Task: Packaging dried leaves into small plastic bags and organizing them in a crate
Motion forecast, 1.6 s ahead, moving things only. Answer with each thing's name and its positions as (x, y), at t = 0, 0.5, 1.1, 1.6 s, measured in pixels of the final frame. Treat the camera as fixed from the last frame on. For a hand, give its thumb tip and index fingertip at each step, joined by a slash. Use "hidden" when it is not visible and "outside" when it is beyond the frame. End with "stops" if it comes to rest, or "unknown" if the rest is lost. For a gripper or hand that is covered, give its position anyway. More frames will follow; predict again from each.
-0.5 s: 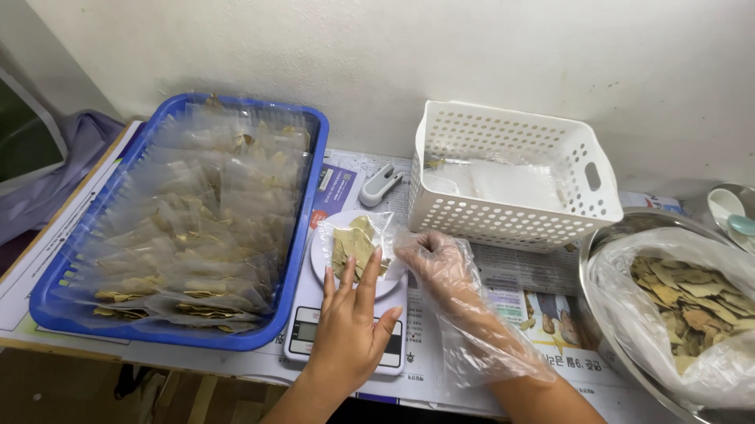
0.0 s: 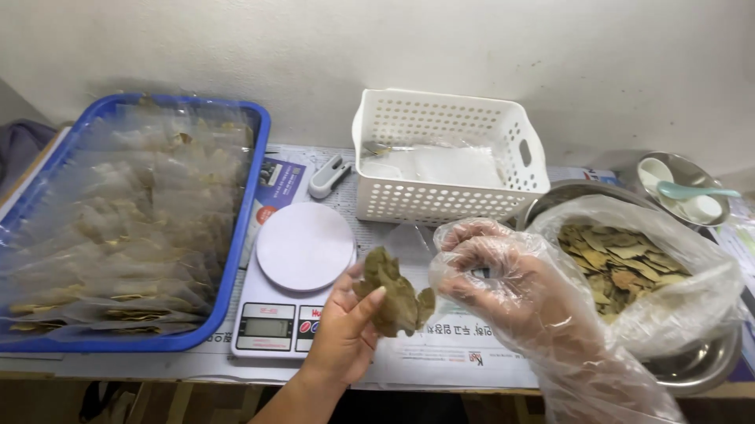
small clear bag of dried leaves: (395, 291) (482, 294) (499, 288) (492, 288)
left hand: (381, 298)/(364, 257) (465, 293)/(460, 278) (485, 282)/(479, 269) (475, 284)/(469, 270)
right hand: (447, 285)/(451, 281) (575, 259)/(589, 244) (628, 251)/(629, 246) (557, 252)/(567, 253)

